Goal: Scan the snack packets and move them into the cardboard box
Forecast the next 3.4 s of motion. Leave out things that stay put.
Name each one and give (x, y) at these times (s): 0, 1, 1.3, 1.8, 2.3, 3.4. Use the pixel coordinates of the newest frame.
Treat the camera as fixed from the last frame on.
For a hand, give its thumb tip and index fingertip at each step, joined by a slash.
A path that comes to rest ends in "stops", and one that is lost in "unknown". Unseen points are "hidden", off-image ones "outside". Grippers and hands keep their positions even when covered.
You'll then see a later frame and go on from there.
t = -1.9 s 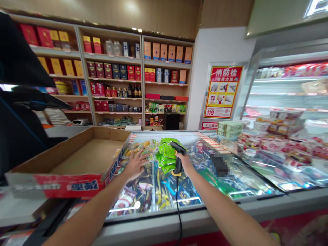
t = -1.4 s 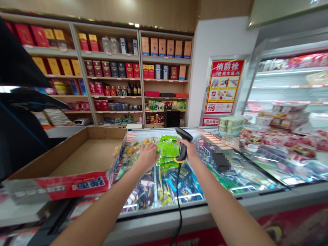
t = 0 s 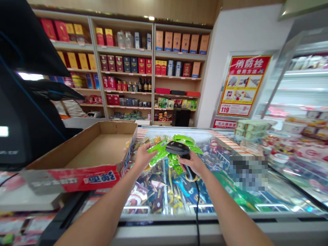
black and yellow barcode scanner: (182, 154) (147, 150) (142, 151) (171, 150) (187, 148) (184, 151)
green snack packet: (158, 151) (106, 136) (86, 164) stops
left hand: (157, 152)/(155, 150) (105, 135)/(105, 132) (97, 137)/(98, 130) (114, 165)/(119, 163) (154, 151)/(152, 149) (160, 146)/(155, 145)
right hand: (177, 159)/(179, 161) (141, 149)/(143, 151) (134, 148)/(138, 151) (165, 147)/(167, 150) (183, 143)/(184, 145) (178, 152)/(179, 153)

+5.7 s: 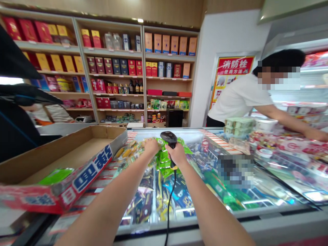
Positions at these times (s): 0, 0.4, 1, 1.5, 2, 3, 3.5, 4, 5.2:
black and yellow barcode scanner: hidden (169, 145) (161, 157) (160, 157) (122, 154) (148, 157) (146, 162) (145, 162) (147, 155)
small clear packet with green label: hidden (144, 135) (142, 147) (142, 146) (86, 131) (58, 162) stops
left hand: (160, 147)/(156, 144) (150, 137)/(147, 139) (143, 151)/(141, 146) (141, 150)/(139, 145) (82, 137)/(75, 133) (126, 147)/(124, 149) (127, 145)/(125, 145) (129, 146)/(126, 147) (123, 155)/(128, 153)

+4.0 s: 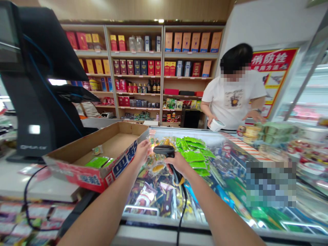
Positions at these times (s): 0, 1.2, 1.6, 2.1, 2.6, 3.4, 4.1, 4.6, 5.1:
black and yellow barcode scanner: (171, 160) (172, 153) (171, 153) (171, 153) (174, 152) (172, 154) (152, 145) (178, 152) (180, 151)
small clear packet with orange snack: hidden hidden hidden (151, 149) (153, 144) (152, 144) (143, 149) (135, 153) (135, 153)
left hand: (155, 143)/(151, 143) (147, 150)/(150, 149) (148, 155)/(146, 155) (152, 156)/(150, 153) (158, 146)/(153, 140) (156, 147)/(154, 138) (123, 138)/(121, 126) (158, 144)/(156, 139) unknown
right hand: (165, 162)/(168, 166) (167, 150)/(168, 154) (165, 152)/(167, 155) (165, 152)/(167, 156) (167, 151)/(169, 153) (166, 153)/(168, 156) (145, 143)/(148, 145) (173, 148)/(175, 152) (174, 148)/(176, 153)

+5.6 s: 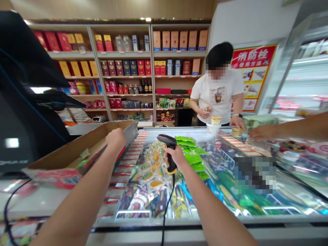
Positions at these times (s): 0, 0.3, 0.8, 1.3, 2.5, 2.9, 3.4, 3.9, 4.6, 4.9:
black and yellow barcode scanner: (170, 150) (169, 150) (170, 150) (169, 151) (168, 154) (141, 152) (174, 147) (182, 148) (180, 150) (177, 153)
shallow red cardboard box: (87, 156) (94, 154) (102, 161) stops
small clear packet with yellow snack: hidden hidden hidden (152, 151) (150, 141) (111, 134) (112, 169) stops
left hand: (123, 137)/(121, 135) (134, 140)/(132, 140) (146, 149)/(149, 148) (153, 155)/(151, 150) (146, 144)/(147, 147) (104, 140)/(108, 136) (156, 147)/(158, 145) (170, 149)/(169, 146) (157, 144)/(157, 147) (156, 142)/(155, 144)
right hand: (164, 149)/(166, 153) (164, 149)/(166, 153) (164, 149)/(166, 153) (163, 150)/(165, 152) (162, 152)/(163, 154) (133, 152)/(137, 156) (168, 146)/(171, 149) (176, 147)/(179, 149) (174, 148)/(175, 151) (171, 150)/(172, 152)

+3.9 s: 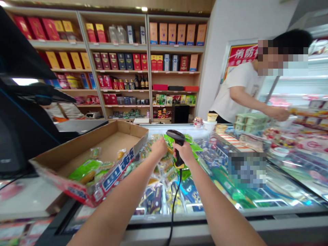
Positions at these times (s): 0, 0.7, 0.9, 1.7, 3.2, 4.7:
black and yellow barcode scanner: (178, 146) (175, 148) (173, 150) (170, 153) (168, 154) (164, 158)
small clear snack packet: hidden (153, 145) (151, 143) (150, 141) (105, 167) (105, 167)
small clear packet with orange snack: hidden hidden hidden hidden (145, 155) (145, 145)
left hand: (166, 146)/(164, 143) (152, 141)/(152, 144) (151, 140)/(150, 141) (150, 141)/(150, 141) (146, 162)/(143, 160) (146, 149)/(143, 144)
right hand: (171, 144)/(174, 146) (169, 146)/(171, 148) (167, 147)/(168, 149) (163, 150)/(165, 153) (162, 152)/(165, 155) (158, 158)/(159, 159)

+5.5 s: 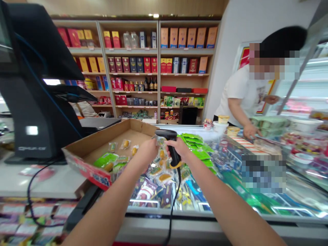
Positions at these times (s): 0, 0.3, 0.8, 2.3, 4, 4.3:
black and yellow barcode scanner: (171, 146) (184, 148) (184, 148) (175, 148) (183, 149) (183, 149)
small clear snack packet: hidden hidden (160, 147) (154, 135) (123, 153) (123, 153)
left hand: (156, 145)/(155, 145) (166, 152)/(160, 152) (161, 146)/(161, 144) (156, 140)/(157, 135) (163, 151)/(164, 152) (161, 153)/(162, 151)
right hand: (164, 142)/(167, 145) (178, 144)/(180, 148) (177, 145)/(179, 147) (168, 146)/(171, 149) (176, 146)/(180, 152) (177, 146)/(180, 152)

